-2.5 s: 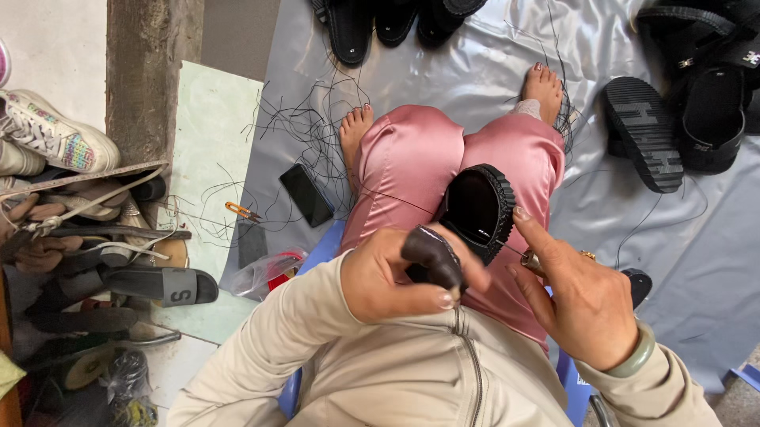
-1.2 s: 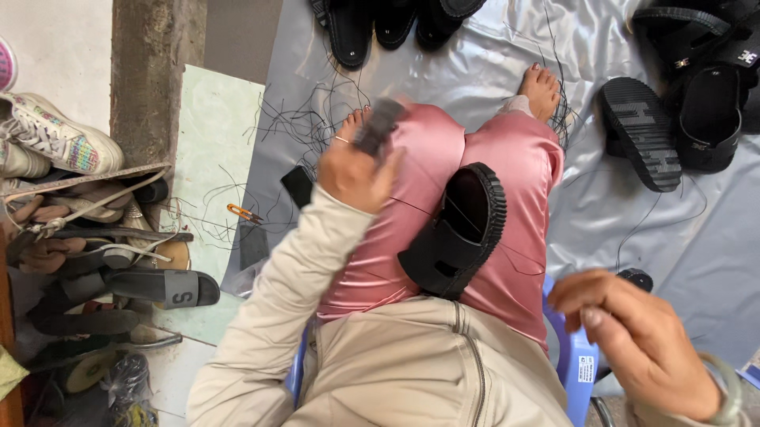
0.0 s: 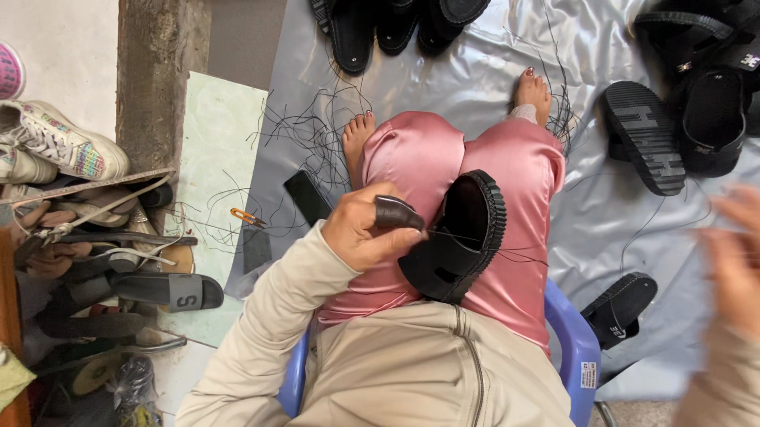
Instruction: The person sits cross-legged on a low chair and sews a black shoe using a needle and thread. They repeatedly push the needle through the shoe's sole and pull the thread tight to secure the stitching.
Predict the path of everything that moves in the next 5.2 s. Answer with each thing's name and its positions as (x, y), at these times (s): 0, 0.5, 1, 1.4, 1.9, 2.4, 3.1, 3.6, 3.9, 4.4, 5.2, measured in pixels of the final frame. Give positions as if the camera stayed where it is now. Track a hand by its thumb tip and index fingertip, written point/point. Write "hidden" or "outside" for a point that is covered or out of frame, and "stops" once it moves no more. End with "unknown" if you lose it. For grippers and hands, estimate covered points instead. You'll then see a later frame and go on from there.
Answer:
black slide sandal: (457, 237) (457, 237) (457, 237) (457, 237) (465, 234) (467, 233) (469, 229) (476, 223) (481, 230) (469, 243) (471, 242)
wooden-handled sewing awl: hidden (565, 286) (615, 255) (536, 265) (551, 264) (559, 266) (521, 258) (523, 252) (562, 256) (605, 338) hidden
black sewing thread: (505, 251) (407, 188) (515, 248) (396, 215) (366, 206) (366, 206) (366, 207) (384, 206) (395, 216) (534, 262) (559, 222)
left hand: (416, 230)/(422, 228) (335, 74)/(342, 104) (392, 238)/(399, 207) (335, 199)/(329, 184) (484, 266)/(473, 171) (491, 264)/(483, 174) (467, 246)/(439, 243) (466, 252)/(474, 211) (490, 258)/(506, 219) (453, 220)/(485, 201) (460, 242)/(477, 206)

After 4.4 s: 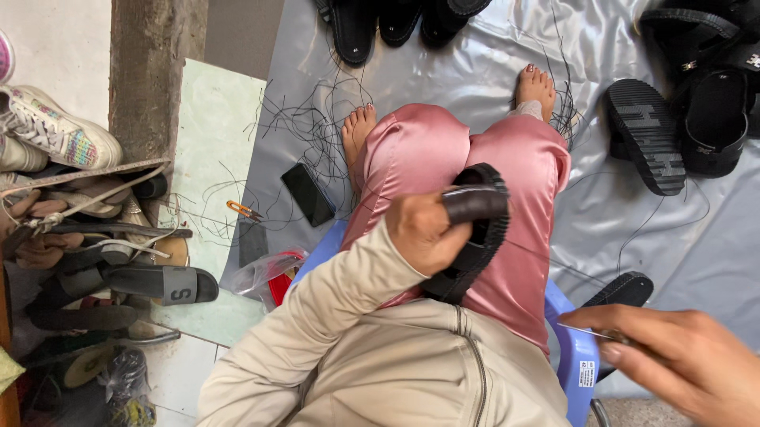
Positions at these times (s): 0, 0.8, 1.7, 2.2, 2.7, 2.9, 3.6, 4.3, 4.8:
black slide sandal: (475, 237) (479, 236) (460, 228) (460, 228) (472, 220) (477, 220) (475, 223) (477, 228) (488, 227)
wooden-handled sewing awl: (612, 337) hidden (584, 290) (578, 270) (573, 252) (574, 250) hidden hidden (549, 245)
black sewing thread: (540, 259) (567, 218) (427, 154) (393, 202) (366, 202) (366, 202) (366, 202) (471, 233) (489, 237)
left hand: (459, 214)/(493, 194) (467, 235)/(486, 199) (362, 16)/(383, 48) (248, 133)/(272, 135) (492, 253)/(479, 160) (497, 253)/(489, 158) (502, 248)/(494, 163) (467, 209)/(473, 205) (482, 231)/(488, 179)
right hand: (618, 341)/(576, 317) (643, 268)/(634, 222) (588, 269)/(599, 298) (612, 250)/(611, 208) (561, 266)/(525, 223) (567, 264)/(527, 222) (530, 249)/(528, 221) (528, 247)/(520, 205) (547, 256)/(525, 209)

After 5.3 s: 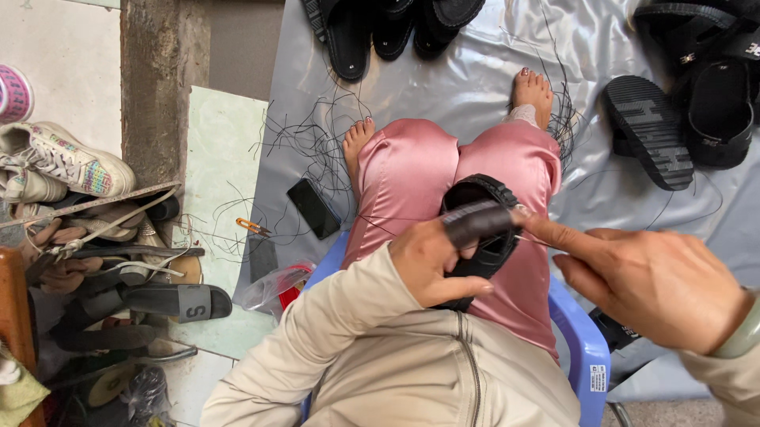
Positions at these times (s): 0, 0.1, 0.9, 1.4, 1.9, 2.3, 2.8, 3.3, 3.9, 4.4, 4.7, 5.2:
black slide sandal: (481, 240) (477, 241) (465, 260) (458, 228) (458, 228) (458, 228) (458, 228) (458, 228) (450, 231) (443, 246) (455, 242) (469, 245)
wooden-handled sewing awl: (556, 248) (581, 251) hidden hidden hidden (610, 290) (579, 271) (553, 256) (568, 257) (529, 243) (522, 241) (564, 251)
black sewing thread: (386, 222) (521, 239) (514, 251) (406, 194) (526, 235) (451, 196) (551, 261) (415, 232) (378, 215) (464, 236) (462, 245) (378, 198)
left hand: (487, 281)/(501, 214) (490, 262)/(500, 222) (452, 235)/(458, 194) (496, 299)/(499, 249) (419, 281)/(436, 285) (371, 55)/(404, 58) (485, 261)/(464, 247) (375, 208)/(350, 216) (494, 252)/(478, 176) (437, 231)/(433, 212) (433, 262)/(406, 249) (471, 237)/(478, 206)
right hand: (571, 269)/(531, 220) (595, 269)/(546, 221) (527, 258)/(531, 260) (531, 304)/(499, 277) (629, 226)/(627, 191) (644, 271)/(622, 304) (650, 232)/(637, 245) (552, 279)/(516, 231) (575, 274)/(518, 227) (531, 260)/(517, 220) (528, 256)/(507, 215) (530, 248)/(505, 216)

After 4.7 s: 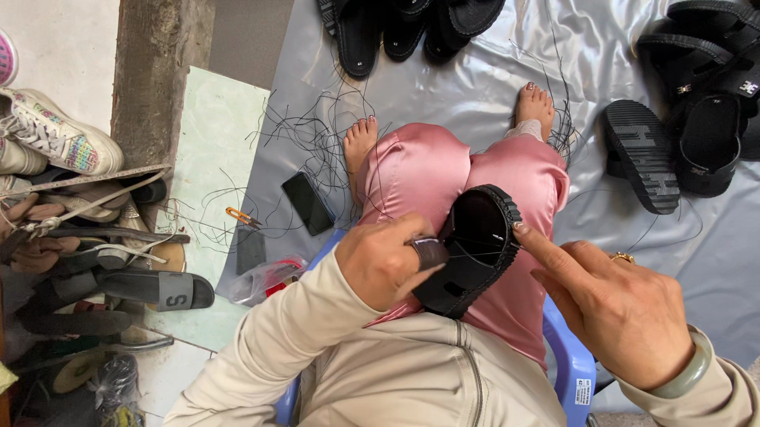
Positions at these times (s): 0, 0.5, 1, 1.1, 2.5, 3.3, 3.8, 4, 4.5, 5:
black slide sandal: (473, 251) (481, 254) (486, 250) (486, 253) (462, 252) (462, 252) (462, 252) (475, 279) (488, 286) (474, 286)
wooden-handled sewing awl: (534, 254) (573, 266) (611, 279) hidden hidden (597, 285) (635, 234) (540, 249) (539, 346) (548, 341)
black sewing thread: (473, 254) (389, 200) (543, 255) (566, 269) (565, 233) (426, 164) (409, 193) (328, 188) (391, 218) (391, 218)
left hand: (445, 270)/(418, 254) (485, 247)/(494, 216) (505, 255)/(491, 222) (511, 250)/(498, 218) (460, 233)/(455, 196) (385, 10)/(408, 33) (311, 160)/(326, 155) (133, 170)/(137, 170) (454, 384)/(451, 342) (305, 279)/(293, 265)
right hand: (538, 270)/(521, 228) (541, 262)/(520, 229) (620, 301)/(586, 234) (674, 340)/(651, 267) (756, 228)/(735, 208) (593, 261)/(594, 295) (579, 214)/(574, 196) (510, 260)/(507, 226) (515, 335)/(518, 300) (510, 294)/(511, 258)

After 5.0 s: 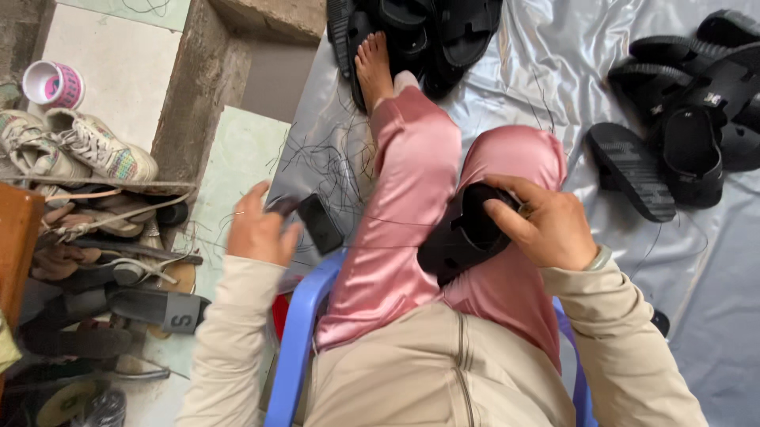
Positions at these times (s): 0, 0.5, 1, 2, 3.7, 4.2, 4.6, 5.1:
black slide sandal: (465, 235) (477, 210) (478, 207) (460, 192) (444, 168) stops
wooden-handled sewing awl: (534, 239) (542, 235) (551, 230) (506, 221) hidden hidden (569, 230) (629, 211)
black sewing thread: (392, 222) (392, 222) (392, 222) (376, 199) (402, 162) (527, 224) (447, 147) (533, 208)
left hand: (303, 227)/(292, 211) (483, 241)/(480, 166) (490, 235)/(481, 165) (455, 208)/(463, 187) (481, 262)/(496, 235) (425, 244)/(435, 243) (390, 29)/(418, 35) (488, 226)/(491, 207)
right hand: (495, 209)/(494, 180) (538, 256)/(509, 213) (548, 235)/(502, 198) (514, 227)/(501, 201) (508, 257)/(478, 245) unknown

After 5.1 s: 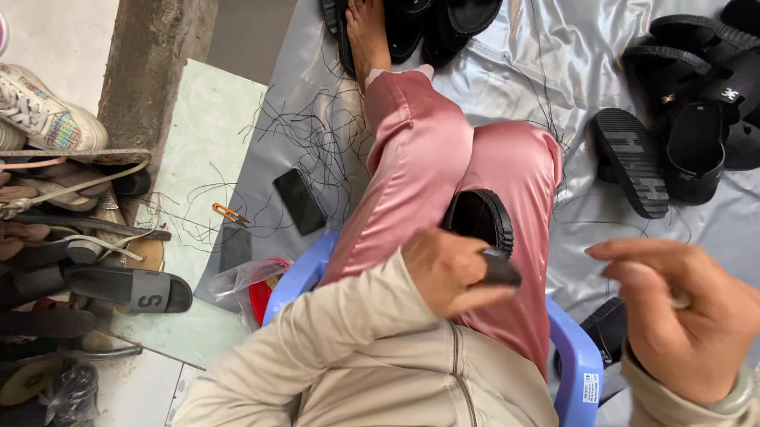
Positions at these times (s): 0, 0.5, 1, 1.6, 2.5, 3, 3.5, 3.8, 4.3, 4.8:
black slide sandal: (477, 221) (477, 221) (475, 233) (487, 239) (482, 231) (494, 234) (490, 235) (468, 238) stops
wooden-handled sewing awl: (671, 297) (560, 271) (575, 275) (579, 279) (528, 265) (595, 303) (670, 346) (587, 320) hidden hidden
black sewing thread: (558, 273) (405, 232) (369, 209) (369, 209) (403, 219) (410, 213) (567, 290) (534, 279) (437, 192) (554, 240)
left hand: (506, 289)/(508, 260) (350, 205)/(340, 205) (485, 265)/(480, 201) (502, 275)/(502, 201) (476, 308)/(475, 304) (497, 291)/(512, 222) (497, 253)/(520, 234) (438, 188)/(440, 169) (524, 353)/(545, 326) (431, 304)/(432, 301)
right hand: (629, 264)/(624, 277) (549, 296)/(522, 245) (571, 295)/(527, 245) (589, 289)/(523, 239) (538, 274)/(524, 240) (559, 298)/(530, 243) (648, 359)/(627, 295) (581, 332)/(561, 320) (538, 303)/(495, 279) (722, 216)/(726, 193)

